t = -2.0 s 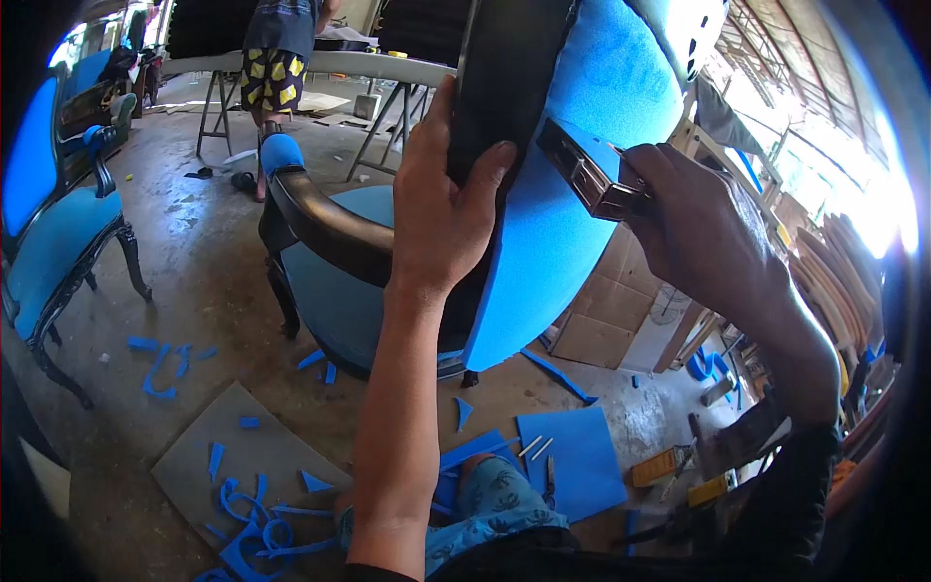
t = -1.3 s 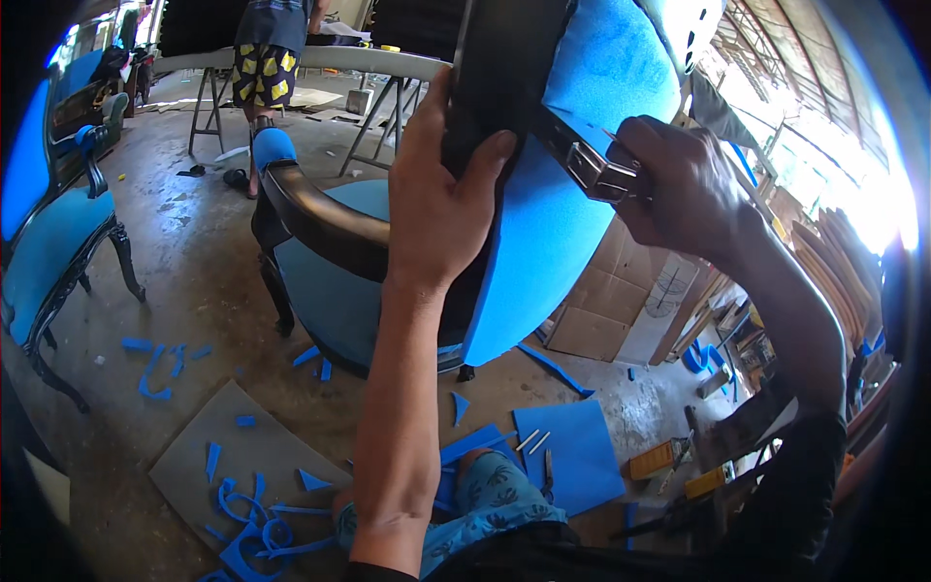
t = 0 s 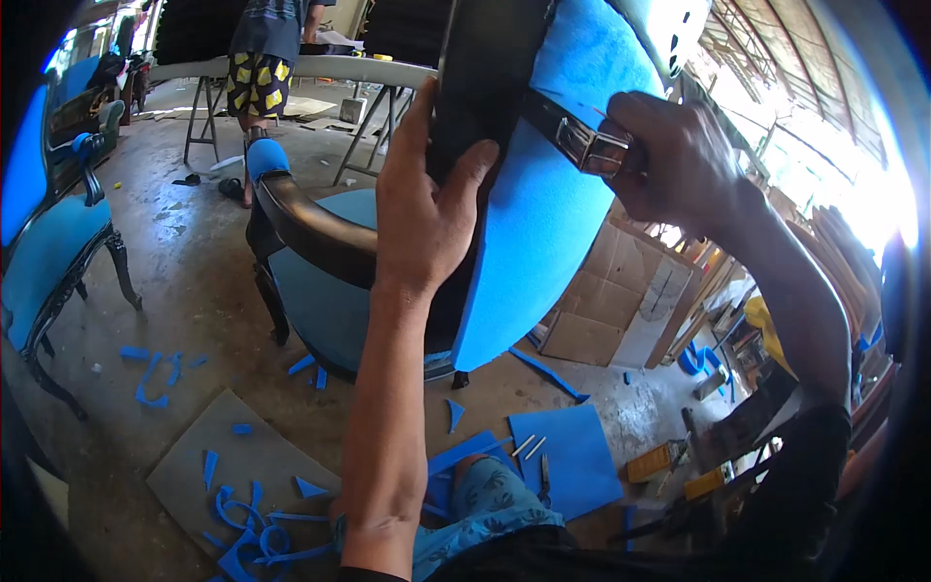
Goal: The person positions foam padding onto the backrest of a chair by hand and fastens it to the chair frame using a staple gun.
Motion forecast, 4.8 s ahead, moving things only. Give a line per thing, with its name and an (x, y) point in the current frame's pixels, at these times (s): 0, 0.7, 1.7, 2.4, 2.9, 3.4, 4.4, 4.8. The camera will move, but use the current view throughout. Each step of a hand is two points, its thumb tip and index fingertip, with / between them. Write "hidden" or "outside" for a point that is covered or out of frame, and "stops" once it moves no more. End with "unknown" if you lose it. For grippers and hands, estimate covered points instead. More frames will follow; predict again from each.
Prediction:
metal staple gun: (579, 135) (574, 479) (514, 502) (518, 501) (522, 495) (525, 495) (572, 506) (572, 506)
blue foam backrest padding: (553, 196) (553, 196) (553, 196) (599, 185) (615, 203) (615, 203) (615, 203) (542, 182)
left hand: (491, 150)/(438, 89) (462, 147)/(429, 99) (502, 88)/(380, 12) (572, 207)/(610, 156) (521, 380)/(531, 353) (420, 464)/(420, 457) (333, 95)/(309, 99) (421, 143)/(390, 142)
right hand: (608, 159)/(607, 131) (565, 478)/(558, 480) (511, 493)/(503, 494) (517, 495)/(507, 496) (519, 490)/(511, 491) (530, 484)/(515, 486) (549, 444)/(548, 446) (553, 245)/(531, 241)

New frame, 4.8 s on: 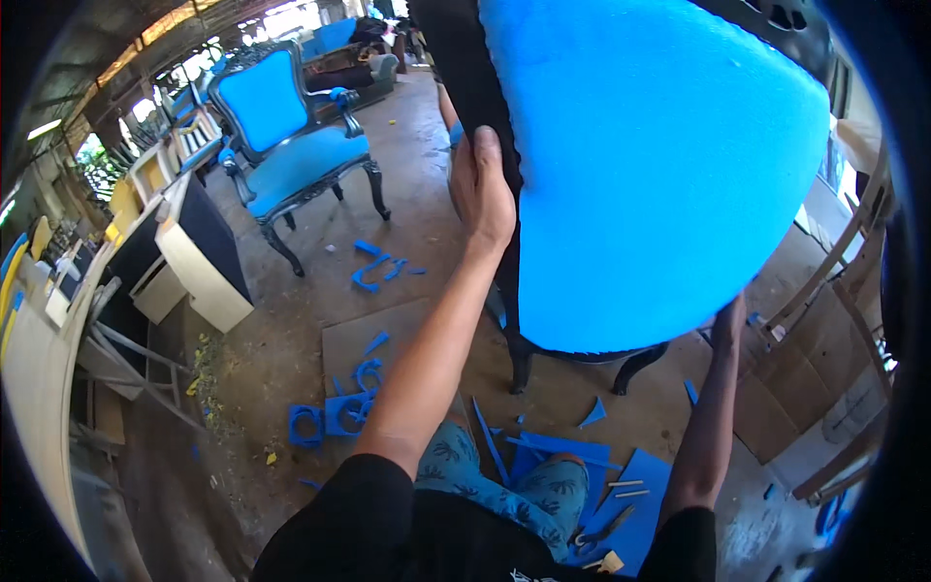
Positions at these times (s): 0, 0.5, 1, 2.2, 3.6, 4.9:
blue foam backrest padding: (647, 175) (396, 205) (693, 271) (623, 152) stops
black armchair with blue seat: (604, 196) (604, 196) (604, 196) (604, 196) (608, 146) (602, 182)
left hand: (487, 129)/(497, 126) (539, 330)/(542, 301) (601, 367)/(619, 351) (645, 322)/(653, 286) (411, 117)/(413, 104) (594, 229)/(631, 141)
right hand: (740, 277)/(724, 265) (740, 367)/(714, 345) (811, 423)/(797, 398) (851, 239)/(804, 192) (748, 260)/(719, 237) (588, 555)/(589, 559)

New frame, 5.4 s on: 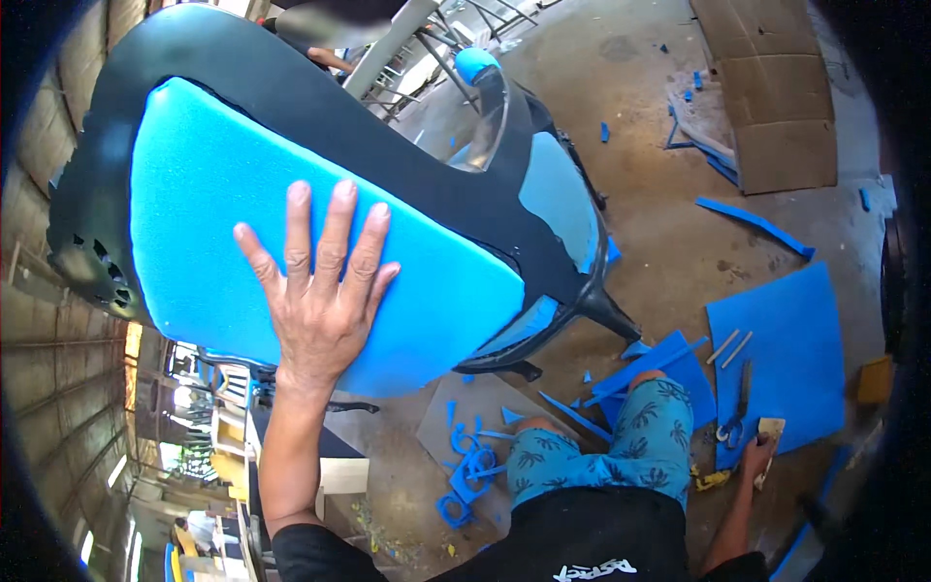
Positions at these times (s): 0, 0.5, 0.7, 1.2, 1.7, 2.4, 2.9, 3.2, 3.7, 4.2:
blue foam backrest padding: (298, 240) (295, 263) (302, 269) (301, 263) (300, 262) (310, 232) (294, 244) (285, 262) (286, 268) (301, 261)
left hand: (391, 266)/(378, 207) (382, 249)/(369, 197) (374, 244)/(365, 200) (383, 223)/(365, 203) (368, 222)/(363, 205) (463, 285)/(468, 232) (479, 292)/(484, 255) (502, 280)/(488, 255) (505, 289)/(504, 254) (521, 280)/(503, 263)
right hand: (756, 439)/(764, 438) (687, 353)/(686, 350) (567, 318)/(567, 314) (453, 277)/(459, 268) (448, 270)/(464, 275) (560, 297)/(571, 298) (738, 447)/(740, 449) (729, 450)/(729, 451) (747, 449)/(765, 441) (598, 343)/(596, 337)

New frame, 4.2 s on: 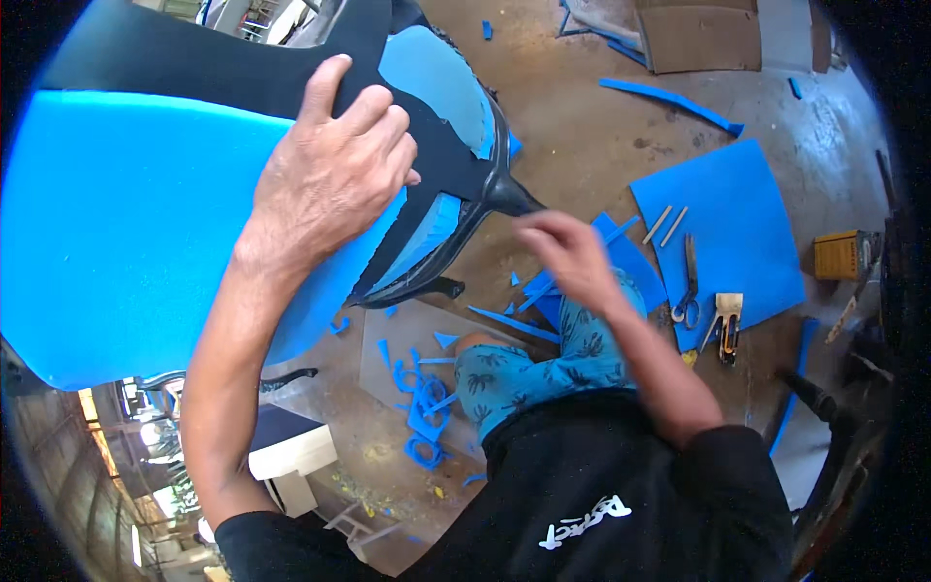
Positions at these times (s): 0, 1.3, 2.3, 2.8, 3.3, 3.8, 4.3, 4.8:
metal staple gun: (727, 326) (727, 326) (727, 316) (729, 316) (668, 386) (569, 386) (536, 257) (486, 237)
blue foam backrest padding: (167, 233) (189, 224) (289, 234) (296, 246) (245, 226) (245, 245) (301, 215) (299, 224)
left hand: (413, 171)/(384, 154) (390, 177)/(396, 157) (361, 186)/(371, 159) (379, 172)/(387, 146) (407, 162)/(408, 138) (393, 164)/(398, 135) (367, 190)/(379, 169) (374, 194)/(384, 166)
right hand: (527, 236)/(522, 229) (393, 191)/(406, 192) (718, 332)/(737, 334) (729, 320)/(745, 319) (695, 362)/(698, 349) (603, 358)/(609, 341) (533, 301)/(541, 294) (506, 258)/(499, 230)

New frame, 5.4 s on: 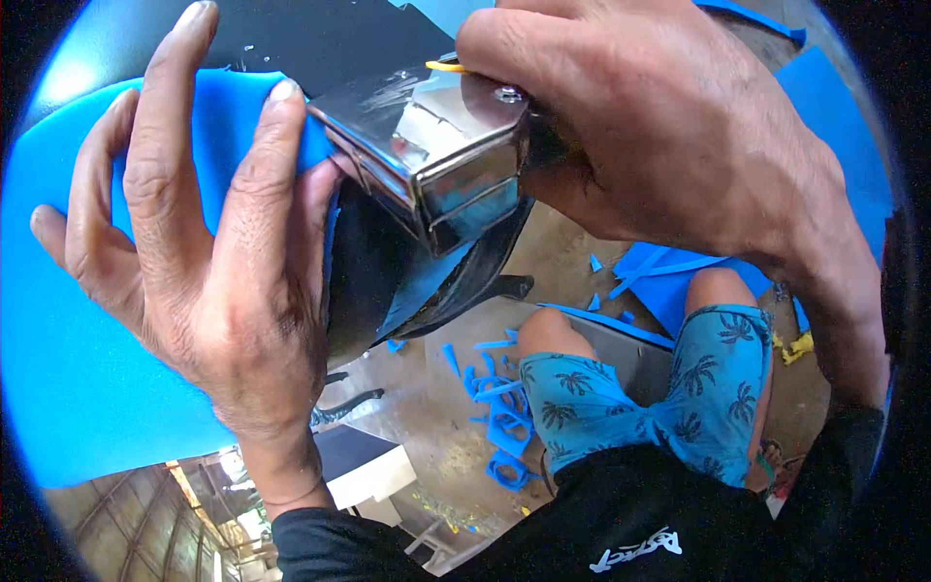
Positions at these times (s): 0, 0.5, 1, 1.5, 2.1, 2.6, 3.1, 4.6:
metal staple gun: (433, 153) (419, 161) (408, 156) (411, 149) (416, 137) (650, 207) (470, 125) (390, 106)
blue foam backrest padding: (145, 291) (147, 291) (147, 294) (157, 294) (151, 293) (145, 312) (160, 327) (177, 302)
left hand: (279, 176)/(311, 102) (290, 163)/(302, 99) (283, 162)/(299, 102) (285, 159)/(298, 91) (314, 167)/(305, 88) (229, 183)/(230, 105) (224, 134)/(220, 83) (212, 93)/(189, 29)
right hand: (569, 151)/(536, 103) (552, 141)/(520, 99) (531, 125)/(508, 89) (524, 122)/(517, 84) (516, 88)/(525, 61) (696, 228)/(684, 187) (578, 93)/(521, 19) (433, 41)/(462, 18)

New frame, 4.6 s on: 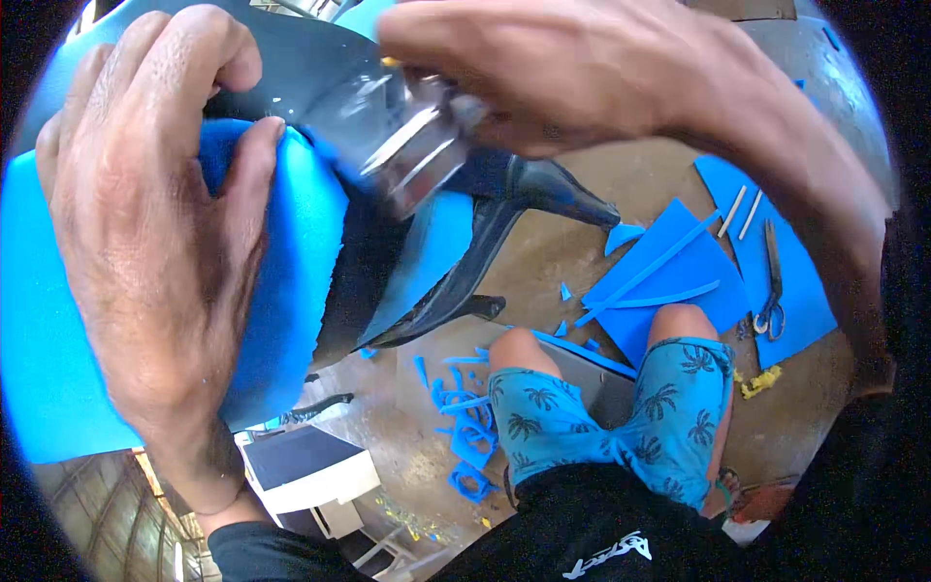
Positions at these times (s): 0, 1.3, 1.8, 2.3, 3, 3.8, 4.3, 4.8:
metal staple gun: (396, 138) (651, 285) (709, 280) (698, 257) (796, 324) (662, 459) hidden hidden
blue foam backrest padding: (160, 291) (155, 353) (185, 359) (185, 359) (121, 140) (121, 86) (68, 275) (65, 258)
right hand: (446, 91)/(474, 70) (647, 295)/(642, 287) (740, 258)/(733, 260) (721, 235)/(701, 232) (800, 298)/(805, 298) (698, 315)/(693, 292) (229, 425)/(223, 421) (236, 421)/(230, 420)

